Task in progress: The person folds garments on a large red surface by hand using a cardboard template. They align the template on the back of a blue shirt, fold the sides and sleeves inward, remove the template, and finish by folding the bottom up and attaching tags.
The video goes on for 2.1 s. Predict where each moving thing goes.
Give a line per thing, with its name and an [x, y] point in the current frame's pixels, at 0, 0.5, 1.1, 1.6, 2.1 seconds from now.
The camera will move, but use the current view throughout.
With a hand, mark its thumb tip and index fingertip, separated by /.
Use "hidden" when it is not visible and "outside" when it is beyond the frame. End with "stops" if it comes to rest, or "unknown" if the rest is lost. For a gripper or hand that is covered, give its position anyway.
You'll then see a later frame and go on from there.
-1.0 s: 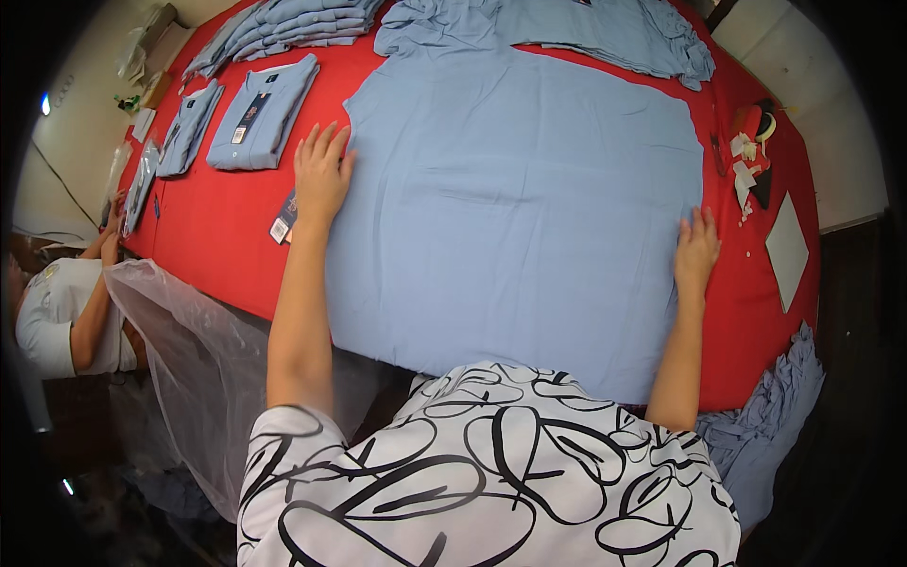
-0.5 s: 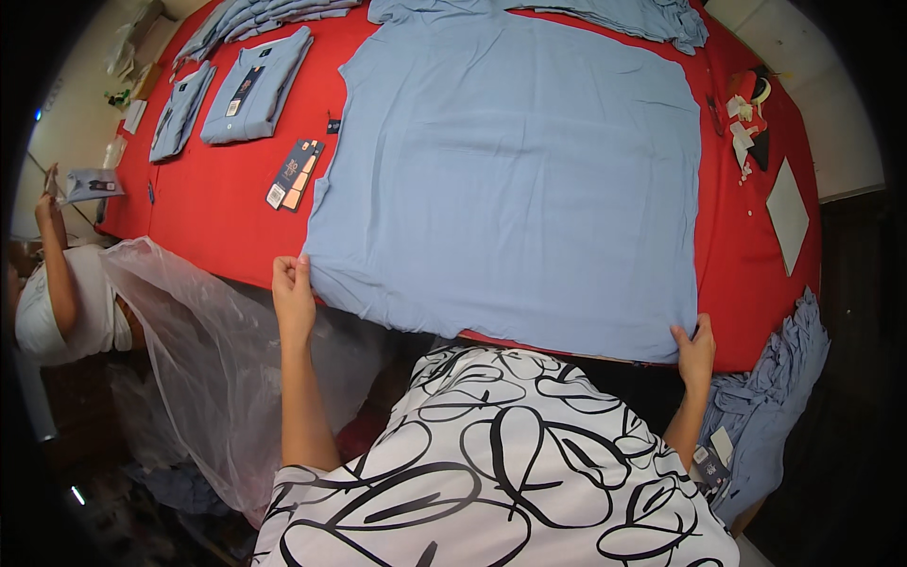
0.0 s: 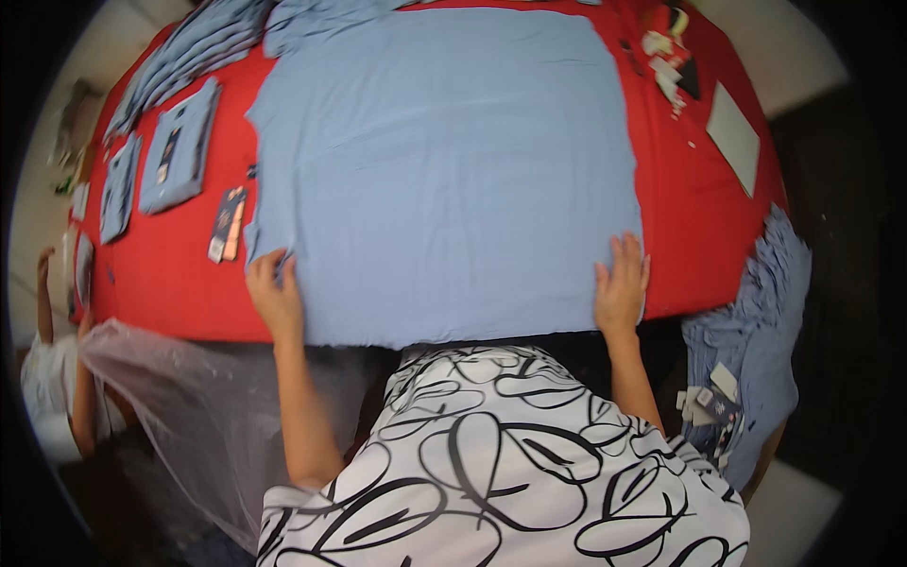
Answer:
light blue shirt: [446, 173] [474, 182] [460, 184] [454, 191] [463, 182]
left hand: [288, 261]/[281, 254] [252, 262]/[255, 265] [261, 251]/[255, 252] [256, 251]/[250, 247] [255, 253]/[247, 248]
right hand: [611, 265]/[624, 239] [638, 273]/[633, 252] [613, 343]/[606, 354] [619, 360]/[622, 360] [693, 337]/[704, 335]

